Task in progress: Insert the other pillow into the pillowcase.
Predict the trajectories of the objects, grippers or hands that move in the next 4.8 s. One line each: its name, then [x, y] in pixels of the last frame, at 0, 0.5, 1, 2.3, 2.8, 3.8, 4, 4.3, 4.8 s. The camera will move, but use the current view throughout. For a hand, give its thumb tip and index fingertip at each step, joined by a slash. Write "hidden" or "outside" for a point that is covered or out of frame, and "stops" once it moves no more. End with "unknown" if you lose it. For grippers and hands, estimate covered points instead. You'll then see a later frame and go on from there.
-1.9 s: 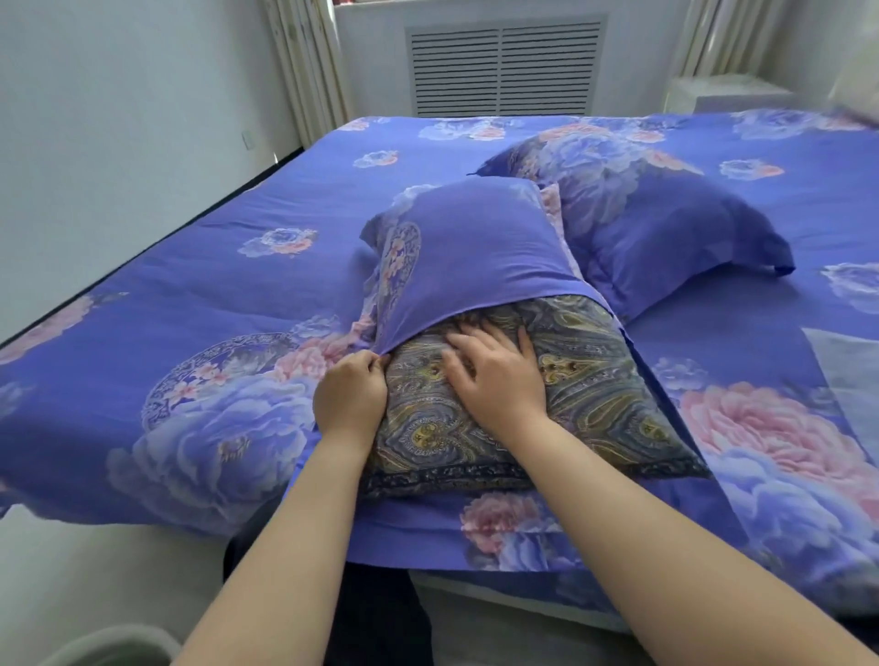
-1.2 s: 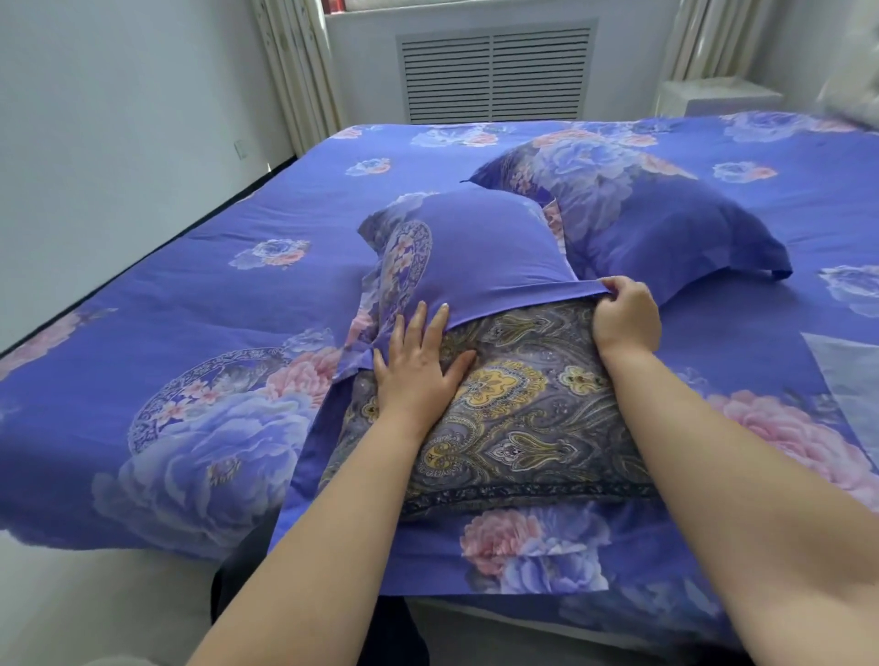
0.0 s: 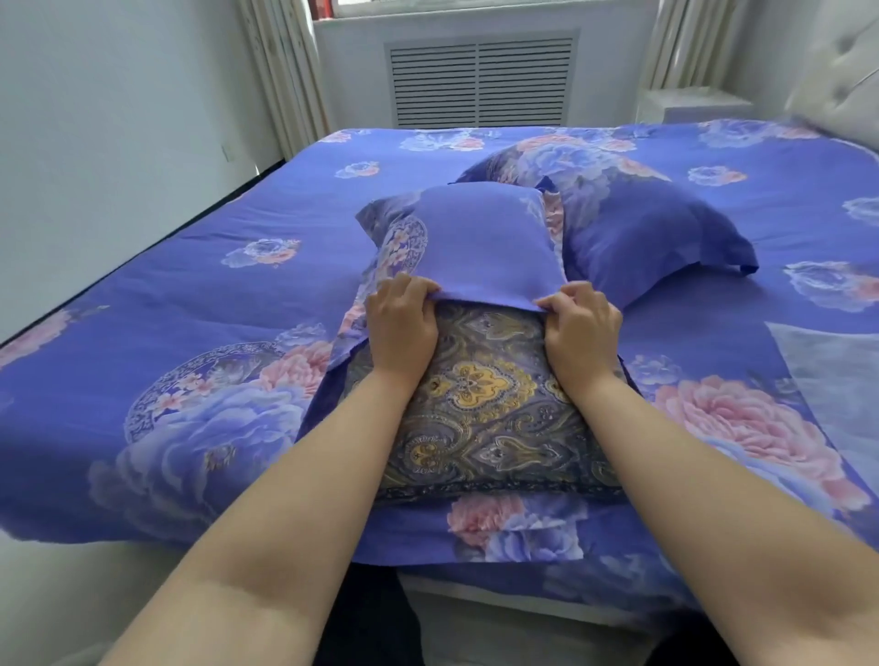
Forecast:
dark paisley pillow: [488, 391] [502, 385] [522, 366] [501, 305] [519, 303] [546, 330] [540, 336] [528, 333] [518, 351]
purple floral pillowcase: [474, 268] [462, 273] [462, 273] [446, 211] [452, 215] [473, 251] [471, 259] [470, 258] [457, 265]
left hand: [425, 294]/[432, 295] [392, 381]/[359, 367] [396, 353]/[412, 363] [415, 376]/[415, 347] [507, 375]/[484, 371] [424, 355]/[434, 354] [428, 362]/[449, 340] [422, 352]/[418, 360] [406, 269]/[390, 288]
right hand: [556, 307]/[542, 303] [418, 452]/[419, 395] [455, 415]/[451, 351] [485, 256]/[497, 221] [452, 280]/[440, 223] [439, 348]/[421, 307] [452, 365]/[427, 309] [451, 372]/[423, 299] [425, 389]/[396, 331]

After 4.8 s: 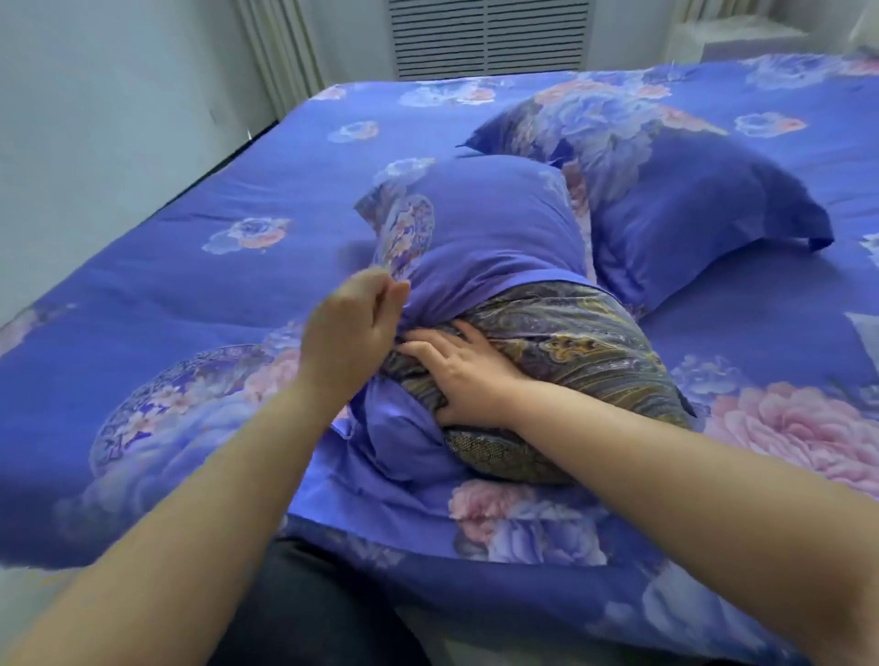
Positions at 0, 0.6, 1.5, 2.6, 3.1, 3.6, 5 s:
dark paisley pillow: [549, 364] [540, 396] [483, 290] [526, 313] [530, 313] [605, 297] [406, 363]
purple floral pillowcase: [474, 268] [494, 265] [493, 192] [509, 213] [528, 233] [531, 319] [554, 355]
left hand: [407, 274]/[388, 295] [468, 411]/[486, 346] [498, 327]/[548, 264] [569, 418]/[553, 370] [580, 401]/[551, 387] [510, 320]/[519, 277] [537, 336]/[525, 324]
right hand: [435, 411]/[398, 341] [582, 381]/[649, 343] [580, 308]/[508, 323] [664, 388]/[679, 351] [608, 377]/[595, 324] [561, 366]/[585, 368] [597, 335]/[632, 326]

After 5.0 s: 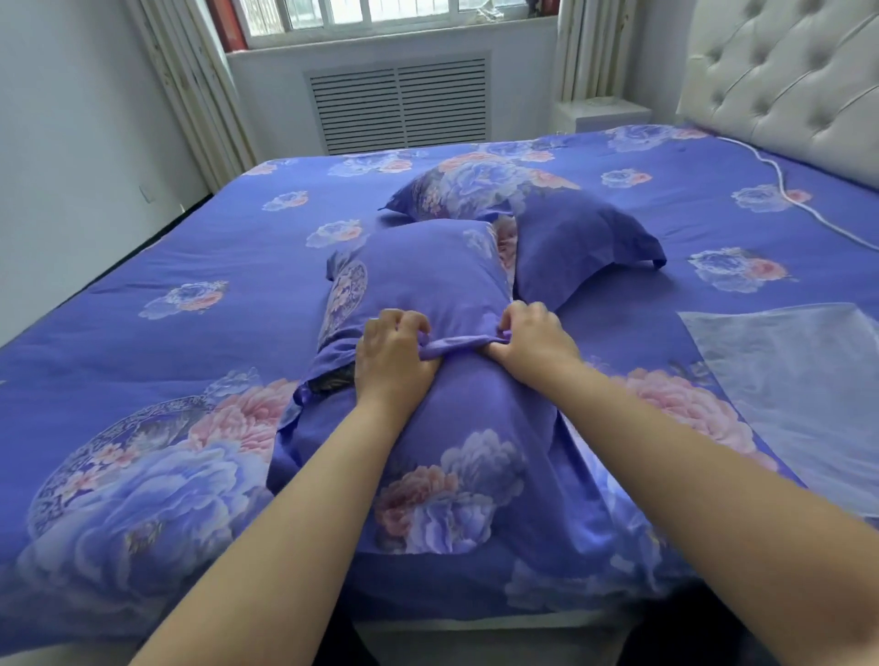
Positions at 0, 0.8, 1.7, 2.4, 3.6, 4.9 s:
dark paisley pillow: [330, 380] [370, 358] [373, 363] [361, 359] [364, 368] [368, 397]
purple floral pillowcase: [439, 357] [429, 367] [432, 375] [426, 362] [431, 364] [476, 372]
left hand: [432, 347]/[422, 339] [507, 405]/[515, 383] [502, 411]/[511, 396] [463, 362]/[466, 367] [509, 374]/[483, 358] [500, 326]/[463, 324]
right hand: [476, 341]/[503, 333] [528, 455]/[494, 481] [561, 436]/[552, 434] [524, 473]/[505, 413] [501, 468]/[495, 469] [564, 489]/[575, 448]

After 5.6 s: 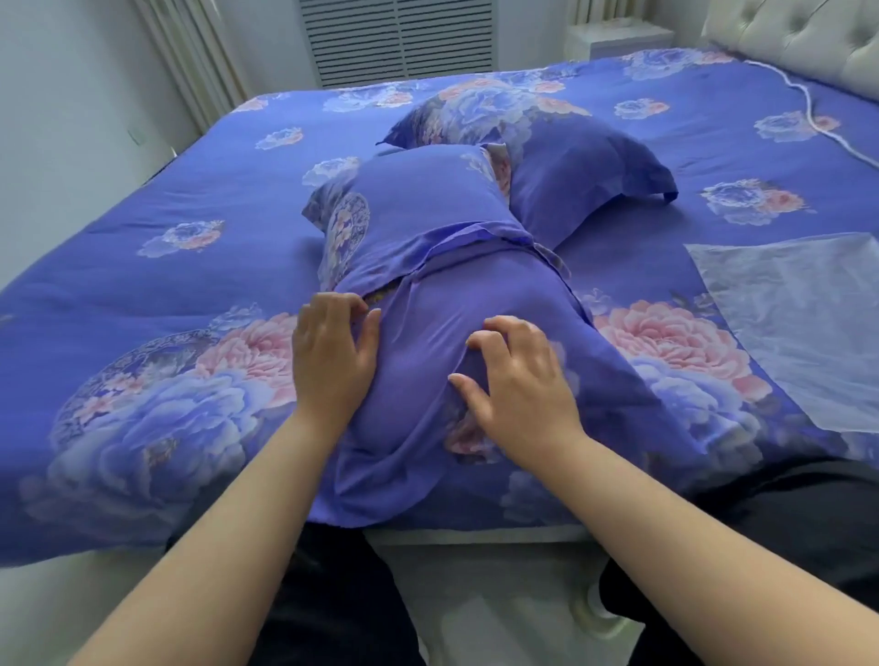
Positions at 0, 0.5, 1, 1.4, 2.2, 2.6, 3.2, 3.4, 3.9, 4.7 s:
dark paisley pillow: [380, 294] [364, 306] [363, 311] [371, 303] hidden hidden hidden hidden hidden [426, 246]
purple floral pillowcase: [453, 302] [438, 305] [425, 307] [423, 302] [433, 300] [438, 304] [418, 312] [425, 309] stops
left hand: [373, 313]/[362, 313] [369, 442]/[350, 425] [359, 352]/[355, 372] [379, 401]/[368, 387] [404, 436]/[409, 433] [388, 458]/[384, 428] [334, 481]/[311, 479] [330, 415]/[320, 406] [401, 273]/[397, 278] [358, 283]/[358, 284]
right hand: [457, 376]/[475, 353] [398, 417]/[405, 411] [340, 388]/[380, 358] [398, 326]/[414, 347] [350, 376]/[370, 344] [366, 268]/[390, 244] [386, 271]/[414, 257] [456, 263]/[460, 244] [491, 232]/[480, 240] [500, 238]/[492, 229]

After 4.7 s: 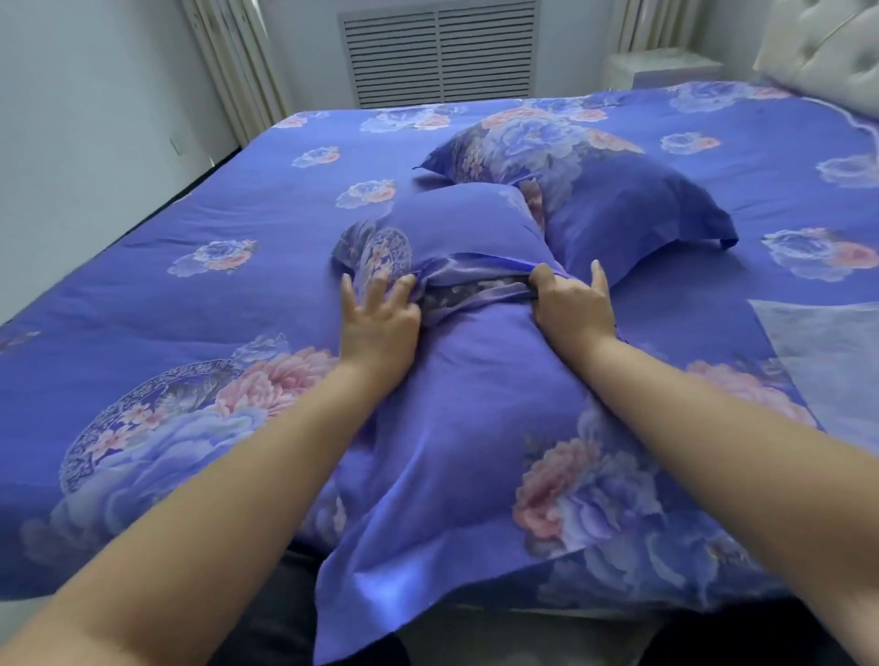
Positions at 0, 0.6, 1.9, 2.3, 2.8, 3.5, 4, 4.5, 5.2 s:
purple floral pillowcase: [474, 357] [482, 375] [504, 405] [494, 402] [499, 400] [498, 400] [498, 397] [516, 409] [524, 426]
left hand: [398, 331]/[398, 330] [376, 338]/[373, 341] [378, 354]/[379, 350] [376, 381]/[379, 371] [376, 364]/[383, 355] [382, 335]/[386, 327] [411, 313]/[409, 295] [465, 322]/[484, 305] [383, 389]/[401, 376]
right hand: [557, 291]/[547, 279] [573, 320]/[574, 329] [581, 340]/[598, 345] [599, 336]/[592, 342] [632, 364]/[621, 372] [609, 321]/[600, 314] [526, 354]/[552, 332] [536, 343]/[576, 340] [677, 360]/[655, 331]

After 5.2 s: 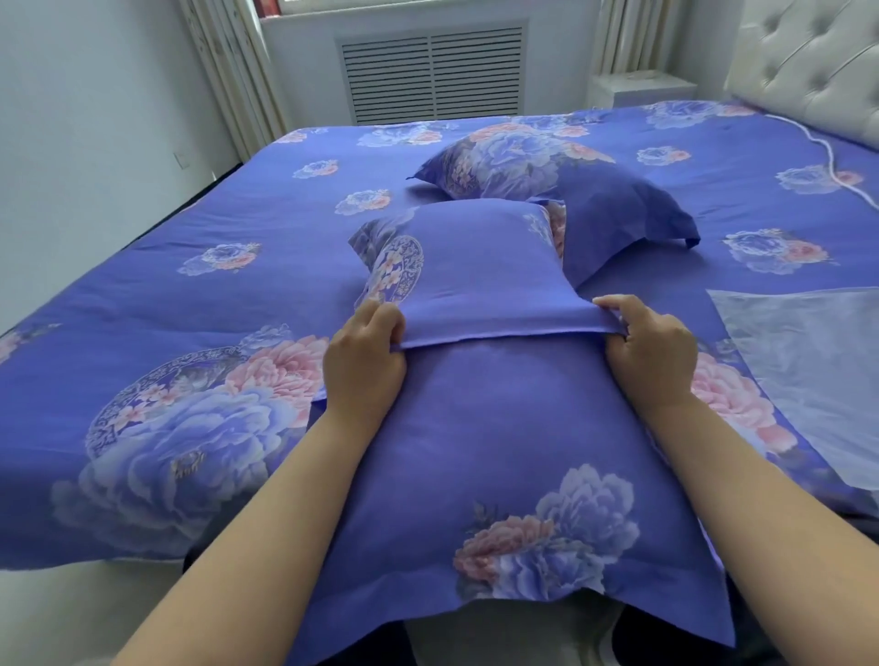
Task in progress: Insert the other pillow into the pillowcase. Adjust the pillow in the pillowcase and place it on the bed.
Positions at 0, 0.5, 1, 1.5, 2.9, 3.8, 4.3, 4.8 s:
purple floral pillowcase: [494, 378] [492, 385] [491, 379] [445, 269] [376, 290] [391, 315] stops
translucent plastic bag: [810, 373] [810, 373] [810, 373] [810, 373] [810, 373] [810, 373] [818, 412] [733, 444]
left hand: [377, 351]/[392, 338] [381, 302]/[389, 288] [400, 347]/[366, 331] [359, 264]/[377, 262] [406, 365]/[396, 370] [501, 436]/[498, 414] [588, 408]/[587, 409] [593, 429]/[586, 444]
right hand: [623, 325]/[606, 303] [590, 297]/[579, 276] [559, 330]/[545, 367] [420, 124]/[390, 119] [482, 349]/[490, 346] [660, 400]/[667, 368] [672, 425]/[658, 412] [667, 388]/[668, 369]

